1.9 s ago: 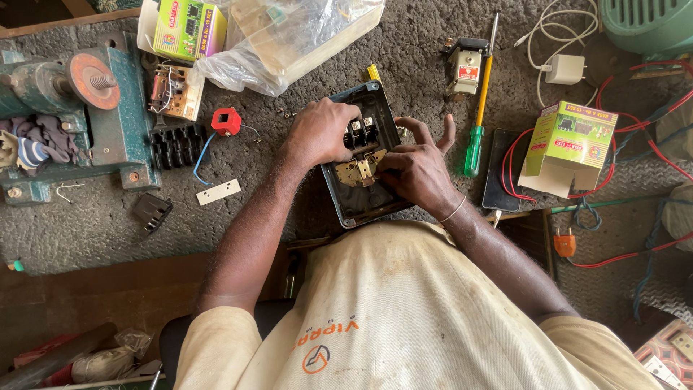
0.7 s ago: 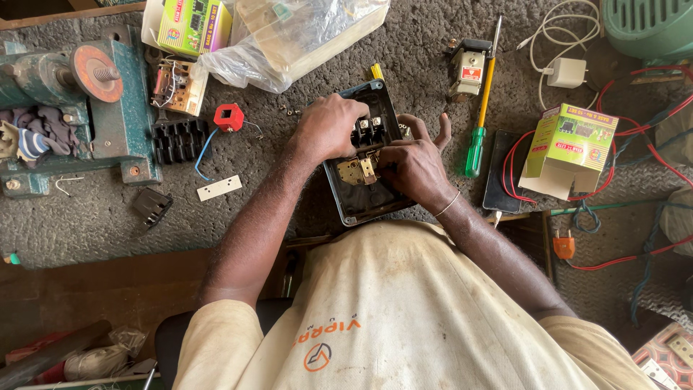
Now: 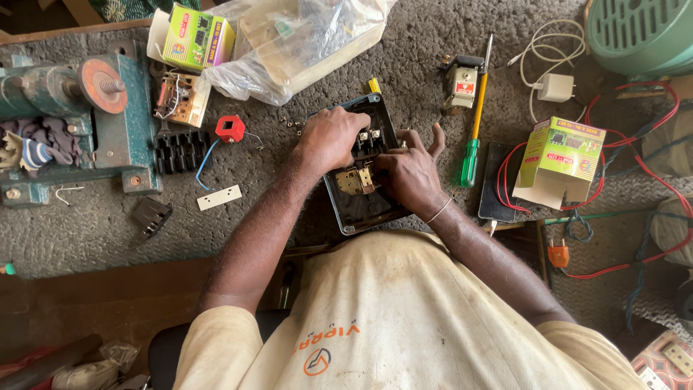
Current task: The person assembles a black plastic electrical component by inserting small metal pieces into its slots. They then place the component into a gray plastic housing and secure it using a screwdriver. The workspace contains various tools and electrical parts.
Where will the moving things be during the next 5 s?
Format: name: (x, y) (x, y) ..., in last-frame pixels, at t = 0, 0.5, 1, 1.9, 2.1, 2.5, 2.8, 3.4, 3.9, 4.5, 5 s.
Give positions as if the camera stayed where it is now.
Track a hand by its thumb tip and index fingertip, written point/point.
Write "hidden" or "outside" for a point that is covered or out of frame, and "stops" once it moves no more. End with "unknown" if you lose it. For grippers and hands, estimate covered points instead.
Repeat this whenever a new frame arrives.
black contact block with brass plate: (361, 159) (363, 158) (361, 157) (368, 155) (370, 154) (370, 155) (369, 154) (377, 157) (365, 160) stops
small metal screw: hidden hidden hidden hidden hidden (408, 134) (411, 135) (359, 193) hidden hidden hidden
right hand: (380, 177)/(376, 172) (380, 169)/(377, 162) (394, 163)/(380, 156) (394, 151)/(394, 155) (395, 159)/(397, 155) (416, 146)/(416, 133) (416, 136)/(414, 129) (360, 211)/(358, 197) (357, 197)/(355, 194) (356, 200)/(351, 190) (357, 191)/(358, 191)

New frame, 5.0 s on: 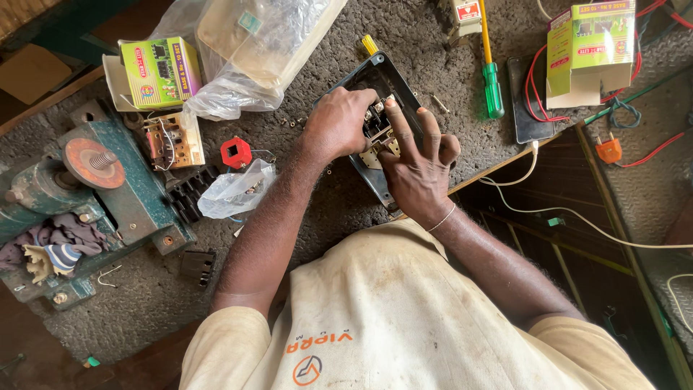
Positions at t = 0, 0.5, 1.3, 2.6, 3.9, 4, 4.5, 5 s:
gray open housing box: (383, 130) (383, 130) (388, 129) (395, 133) (397, 126) stops
black contact block with brass plate: (379, 130) (375, 126) (386, 123) (395, 134) (391, 123) (392, 121) (398, 124) (400, 127)
left hand: (362, 139)/(364, 107) (361, 139)/(359, 111) (362, 145)/(360, 92) (363, 155)/(359, 119) (378, 143)/(359, 117) (378, 143)/(359, 118) (386, 143)/(365, 128) (386, 145)/(366, 131)
right hand: (385, 165)/(386, 165) (380, 148)/(380, 122) (411, 133)/(394, 72) (409, 129)/(382, 96) (425, 84)/(421, 77) (423, 85)/(420, 80) (434, 75)/(433, 74) (436, 75)/(430, 71)

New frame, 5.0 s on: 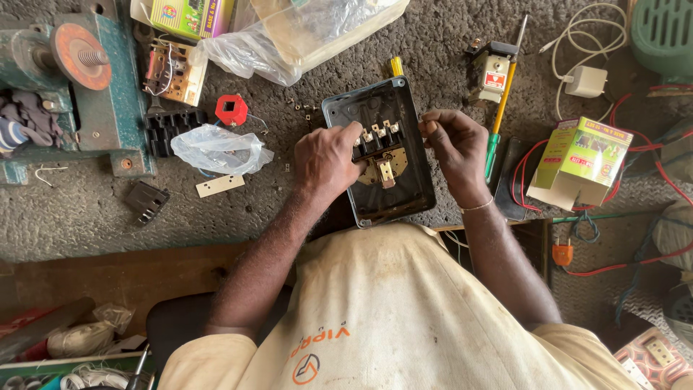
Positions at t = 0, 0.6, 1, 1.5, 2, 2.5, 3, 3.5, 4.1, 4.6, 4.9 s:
left hand: (362, 162)/(349, 141) (361, 164)/(349, 133) (356, 166)/(347, 134) (357, 156)/(352, 119) (349, 148)/(345, 132) (353, 148)/(347, 138) (357, 150)/(350, 139) (359, 153)/(351, 142) (358, 155)/(351, 144) (357, 158)/(350, 146) (356, 152)/(349, 133)
right hand: (429, 123)/(426, 117) (433, 130)/(436, 127) (440, 121)/(439, 118) (352, 111)/(350, 108) (354, 125)/(354, 119) (363, 138)/(352, 137) (366, 138)/(363, 142) (368, 139)/(367, 142) (368, 140)/(369, 143) (378, 146)/(370, 144) (378, 130)/(364, 142)

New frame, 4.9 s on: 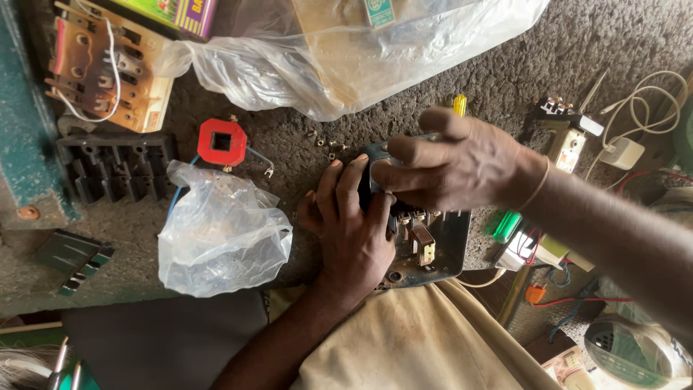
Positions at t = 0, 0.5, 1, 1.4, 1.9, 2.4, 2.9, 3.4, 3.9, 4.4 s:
black contact block with brass plate: (416, 227) (421, 224) (421, 221) (419, 223) (418, 225) (417, 225) (415, 225) (416, 227) (412, 225) (415, 208)
left hand: (387, 207)/(385, 183) (381, 206)/(384, 198) (379, 206)/(383, 198) (381, 205)/(381, 199) (376, 209)/(380, 200) (376, 209)/(382, 197) (380, 208)/(383, 197) (381, 207)/(382, 175) (381, 216)/(390, 195) (387, 211)/(385, 191)
right hand: (416, 173)/(397, 192) (395, 200)/(407, 182) (394, 199)/(394, 181) (393, 185)/(389, 183) (388, 186)/(387, 185) (394, 185)/(393, 190) (409, 191)/(392, 195) (427, 189)/(399, 189) (423, 182)/(395, 181) (620, 205)/(601, 186)

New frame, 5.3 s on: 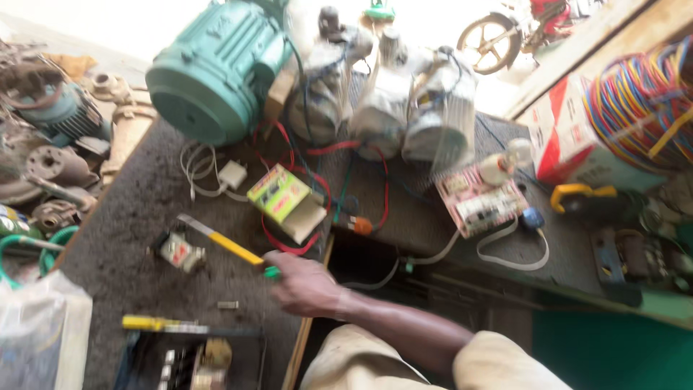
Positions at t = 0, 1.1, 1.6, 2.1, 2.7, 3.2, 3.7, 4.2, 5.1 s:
gray open housing box: (193, 363) (199, 303) (200, 300) (197, 303) (199, 302) (206, 305) (205, 309) (205, 304) (203, 303)
black contact block with brass plate: (193, 368) (200, 300) stops
long yellow screwdriver with green handle: (233, 247) (295, 333) (283, 330) (281, 333) (285, 327) (284, 334) stops
left hand: (273, 273)/(252, 261) (211, 319)/(176, 318) (211, 317)/(175, 311) (207, 318)/(172, 311) (208, 319)/(174, 315) (214, 324)/(181, 317) (216, 324)/(180, 316) stops
right hand: (277, 290)/(268, 262) (338, 345)/(330, 330) (325, 344)/(316, 331) (325, 346)/(314, 332) (324, 338)/(327, 324) (328, 343)/(326, 326) (334, 347)/(326, 332) (331, 340)/(320, 330) (328, 348)/(325, 333)

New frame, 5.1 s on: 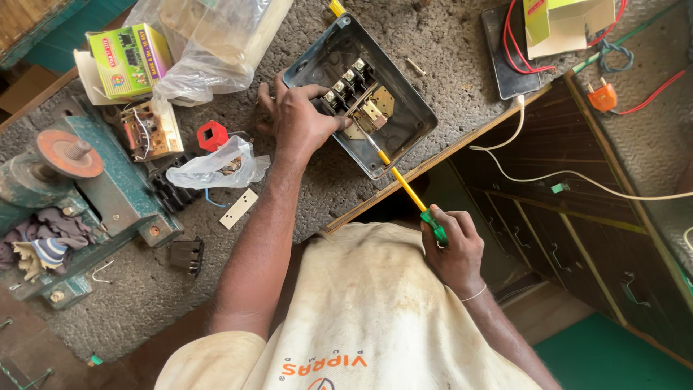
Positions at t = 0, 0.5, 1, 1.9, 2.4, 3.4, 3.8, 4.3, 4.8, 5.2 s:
gray open housing box: (360, 95) (361, 94) (361, 99) (358, 81) (339, 85) (342, 81) (341, 77) stops
black contact block with brass plate: (357, 96) (359, 94) (358, 100) (352, 83) (336, 86) (339, 82) (337, 78) stops
long yellow screwdriver with green handle: (403, 182) (405, 179) (407, 182) (419, 156) (416, 135) stops
left hand: (350, 124)/(330, 94) (349, 123)/(331, 95) (359, 122)/(336, 92) (350, 113)/(327, 93) (340, 116)/(308, 102) (342, 114)/(310, 95) (342, 114)/(312, 93) (341, 114)/(312, 94) (339, 112)/(310, 92) (339, 113)/(305, 93)
right hand: (425, 222)/(434, 207) (425, 222)/(434, 211) (430, 220)/(438, 207) (447, 189)/(453, 174) (471, 165)/(468, 151) (465, 159)/(459, 146) (466, 157)/(455, 141) (459, 167)/(460, 136) (457, 171)/(456, 145) (463, 165)/(456, 148)

